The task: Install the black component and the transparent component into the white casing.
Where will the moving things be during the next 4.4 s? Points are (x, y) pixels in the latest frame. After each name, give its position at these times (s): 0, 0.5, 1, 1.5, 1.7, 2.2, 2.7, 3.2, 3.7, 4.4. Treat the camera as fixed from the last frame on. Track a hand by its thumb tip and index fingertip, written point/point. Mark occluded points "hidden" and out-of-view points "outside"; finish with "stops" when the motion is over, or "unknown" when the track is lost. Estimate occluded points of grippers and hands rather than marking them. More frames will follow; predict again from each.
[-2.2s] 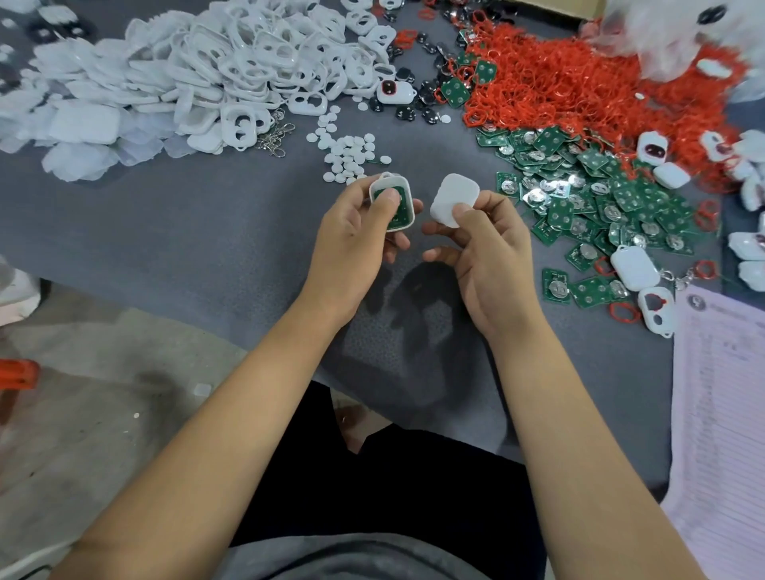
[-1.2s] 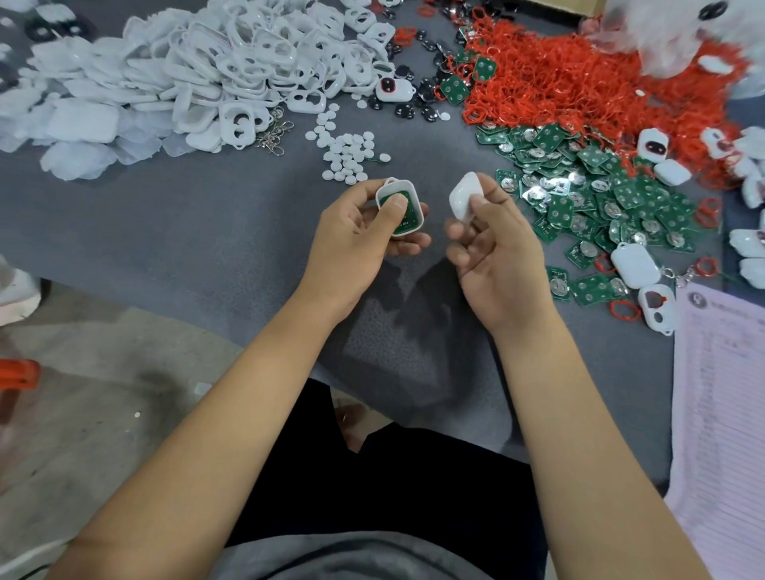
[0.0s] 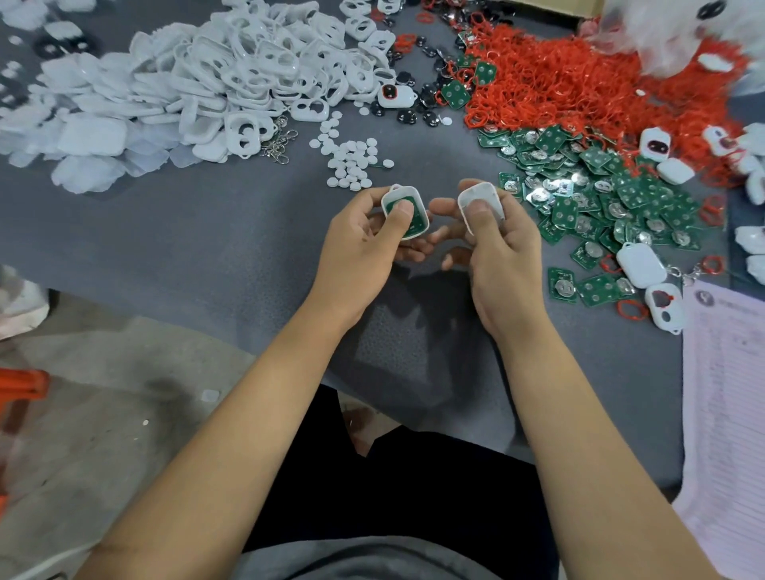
white casing with green circuit board inside: (405, 212) (410, 207) (412, 202) (407, 206) (404, 204) (405, 202) (413, 205) (419, 208) (416, 215) (421, 217)
white back cover: (480, 207) (487, 196) (424, 203) (412, 203) (409, 202) (408, 200) (415, 202) (419, 207) (416, 214) (421, 216)
left hand: (403, 210)/(411, 199) (372, 182)/(415, 192) (376, 182)/(417, 188) (381, 196)/(405, 194) (383, 199)/(402, 194) (386, 202)/(399, 197) (402, 195)/(403, 194) (399, 200)/(407, 189) (394, 196)/(409, 199) (404, 198)/(413, 197)
right hand: (475, 202)/(459, 191) (496, 196)/(481, 172) (409, 216)/(434, 175) (397, 213)/(419, 178) (398, 217)/(420, 177) (403, 218)/(424, 176) (422, 230)/(433, 176) (432, 209)/(425, 188) (432, 208)/(422, 196) (439, 202)/(421, 208)

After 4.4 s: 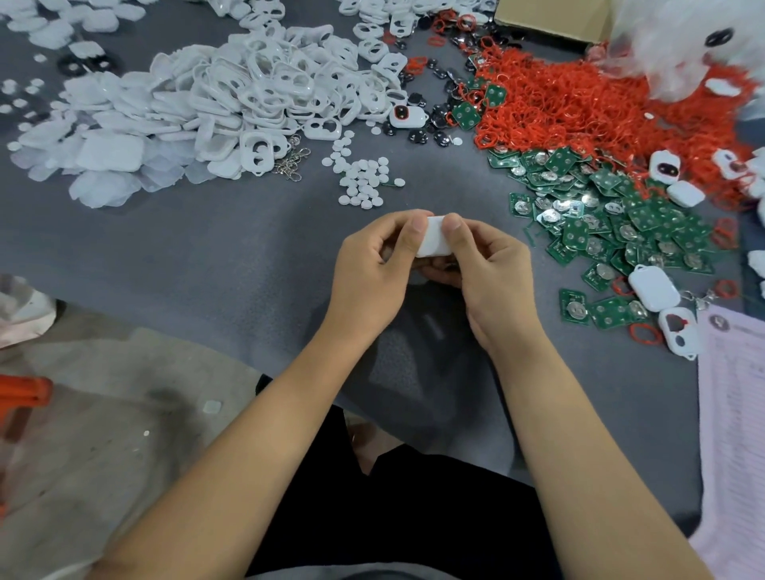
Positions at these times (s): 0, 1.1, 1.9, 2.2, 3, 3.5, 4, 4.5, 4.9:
white casing with green circuit board inside: (433, 237) (434, 230) (435, 230) (445, 249) (447, 235) (497, 247) (684, 301) hidden hidden
left hand: (416, 219)/(425, 218) (421, 224)/(433, 205) (430, 239)/(423, 227) (439, 239)/(444, 228) (432, 232)/(436, 215) (487, 247)/(487, 242) (658, 292)/(665, 299) (640, 286)/(662, 322) (473, 213)/(490, 244)
right hand: (451, 223)/(432, 228) (461, 213)/(433, 227) (448, 235)/(439, 217) (452, 248)/(441, 231) (445, 243)/(441, 233) (509, 251)/(508, 230) (690, 311)/(691, 307) (759, 299)/outside (511, 253)/(494, 248)

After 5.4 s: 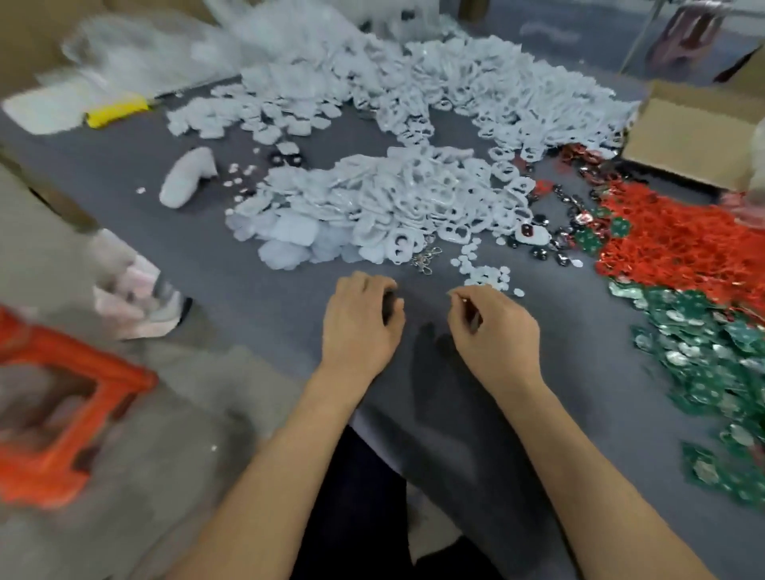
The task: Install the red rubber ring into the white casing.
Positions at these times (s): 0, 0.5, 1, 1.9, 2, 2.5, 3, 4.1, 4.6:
white front casing with two holes: (400, 245) (400, 245) (400, 245) (384, 278) (388, 272) (393, 266) (394, 264) (589, 386) (582, 446)
white hollow back cover: hidden hidden hidden (358, 236) (358, 230) (358, 230) (358, 230) (546, 369) (561, 444)
left hand: (397, 301)/(389, 289) (374, 269)/(364, 266) (374, 263)/(362, 249) (348, 247)/(350, 257) (342, 245)/(348, 260) (338, 244)/(338, 226) (341, 236)/(341, 241) (540, 360)/(544, 357) (565, 413)/(548, 389)
right hand: (460, 304)/(454, 301) (399, 262)/(408, 242) (405, 257)/(412, 255) (362, 255)/(372, 241) (372, 250)/(370, 251) (377, 243)/(377, 252) (379, 243)/(377, 250) (598, 349)/(593, 341) (582, 411)/(572, 405)

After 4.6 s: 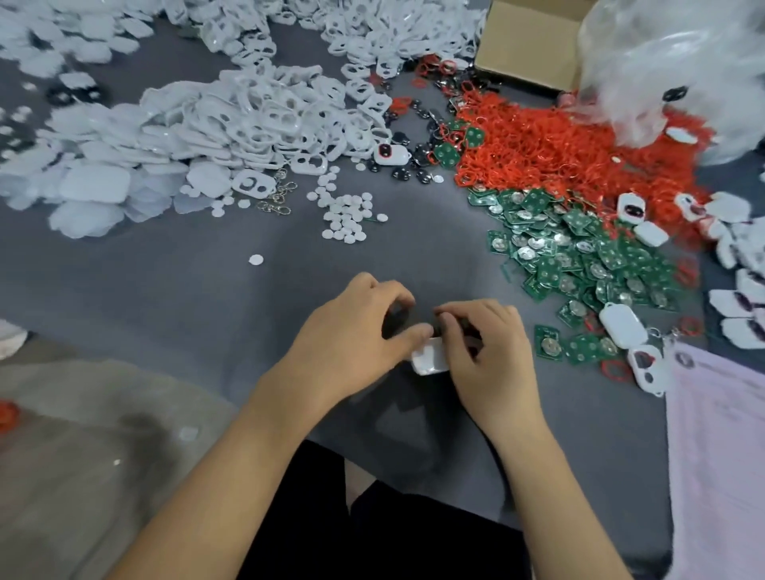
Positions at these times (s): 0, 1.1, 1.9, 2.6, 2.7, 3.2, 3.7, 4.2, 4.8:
white front casing with two holes: (452, 353) (415, 331) stops
white hollow back cover: (429, 356) (384, 332) stops
small white round button: hidden (416, 238) (453, 183) (469, 179) (474, 181) (502, 185) (529, 189) stops
black oval component: hidden hidden (424, 173) (462, 175) (469, 181) (517, 179) (526, 190) stops
left hand: (428, 326)/(414, 307) (407, 239)/(414, 237) (431, 174)/(425, 162) (452, 174)/(457, 170) (453, 181)/(463, 172) (468, 185)/(471, 174) (487, 176)/(470, 182) (489, 189)/(466, 188) (473, 167)/(458, 178)
right hand: (448, 321)/(438, 317) (430, 244)/(425, 235) (459, 189)/(457, 190) (474, 187)/(471, 181) (478, 187)/(479, 178) (526, 184)/(525, 177) (539, 192)/(529, 182) stops

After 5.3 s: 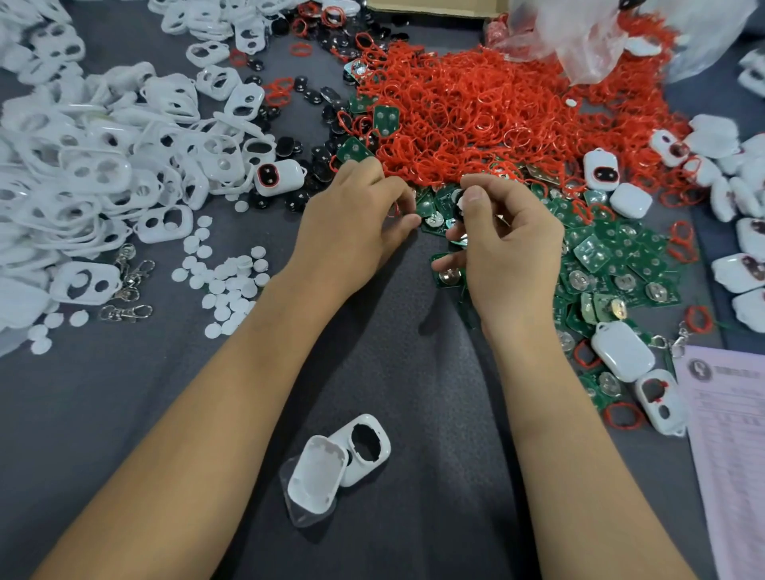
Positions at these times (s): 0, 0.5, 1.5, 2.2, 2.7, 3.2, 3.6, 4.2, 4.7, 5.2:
white front casing with two holes: (360, 448) (360, 448) (360, 448) (360, 448) (360, 448) (360, 448) (361, 449) (349, 414) (307, 388) (311, 412)
small white round button: (461, 202) (450, 204) (382, 390) (406, 446) stops
black oval component: (459, 197) (449, 200) hidden (461, 387) (461, 384) (436, 399) stops
red rubber ring: (399, 208) (358, 259) (249, 396) (249, 446) (221, 477) (359, 449) (429, 402) (430, 417) (371, 398) (309, 423)
green circuit board with coin battery: (421, 208) (418, 204) (270, 412) (247, 429) (237, 426) stops
left hand: (419, 215)/(403, 205) (417, 189)/(403, 189) (257, 391)/(272, 376) (284, 442)/(267, 386) (271, 471)/(234, 475) (356, 475)/(349, 467) (400, 478)/(361, 385) (381, 440)/(335, 392) (307, 393)/(329, 362) (305, 452)/(334, 409)
right hand: (479, 195)/(463, 187) (465, 199)/(448, 188) (390, 374)/(384, 382) (413, 432)/(410, 434) (417, 430)/(409, 430) (441, 446)/(420, 425) (447, 403)/(438, 399) (428, 431)/(435, 426) (365, 416)/(374, 381) (312, 438)/(311, 418)

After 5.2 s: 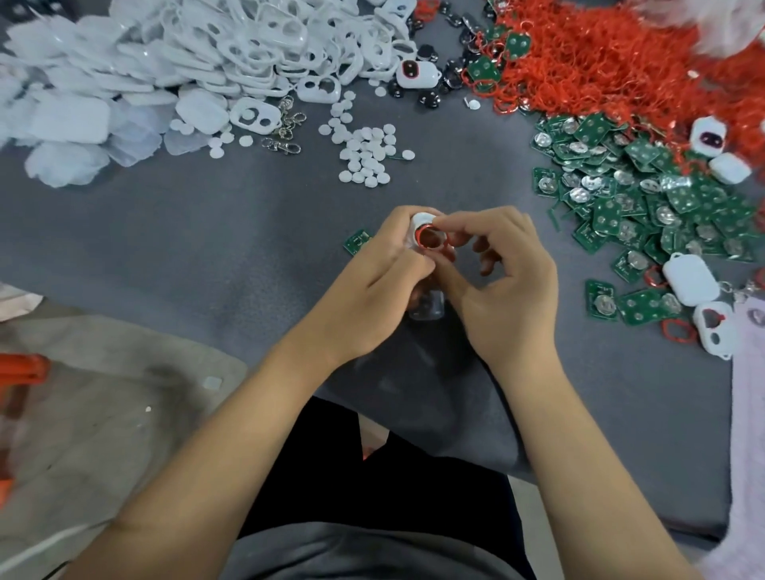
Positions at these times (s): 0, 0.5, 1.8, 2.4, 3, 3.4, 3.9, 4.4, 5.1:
white front casing with two holes: (427, 238) (424, 238) (430, 254) (449, 261) (444, 245) (438, 246) (440, 248) (439, 253) (439, 256)
red rubber ring: (430, 237) (437, 239) (439, 242) (465, 224) (457, 232) (450, 236) (452, 237) (454, 245) (455, 248)
left hand: (419, 261)/(450, 235) (424, 229)/(447, 238) (422, 236)/(465, 223) (437, 245)/(462, 236) (433, 238)/(445, 242) (425, 240)/(438, 247) (426, 239)/(440, 251) (427, 236)/(445, 252) (428, 234)/(449, 258)
right hand: (425, 255)/(437, 228) (443, 252)/(442, 225) (446, 255)/(443, 250) (475, 235)/(470, 237) (465, 244)/(472, 214) (454, 250)/(459, 220) (463, 247)/(469, 228) (460, 248)/(462, 232) (465, 250)/(463, 237)

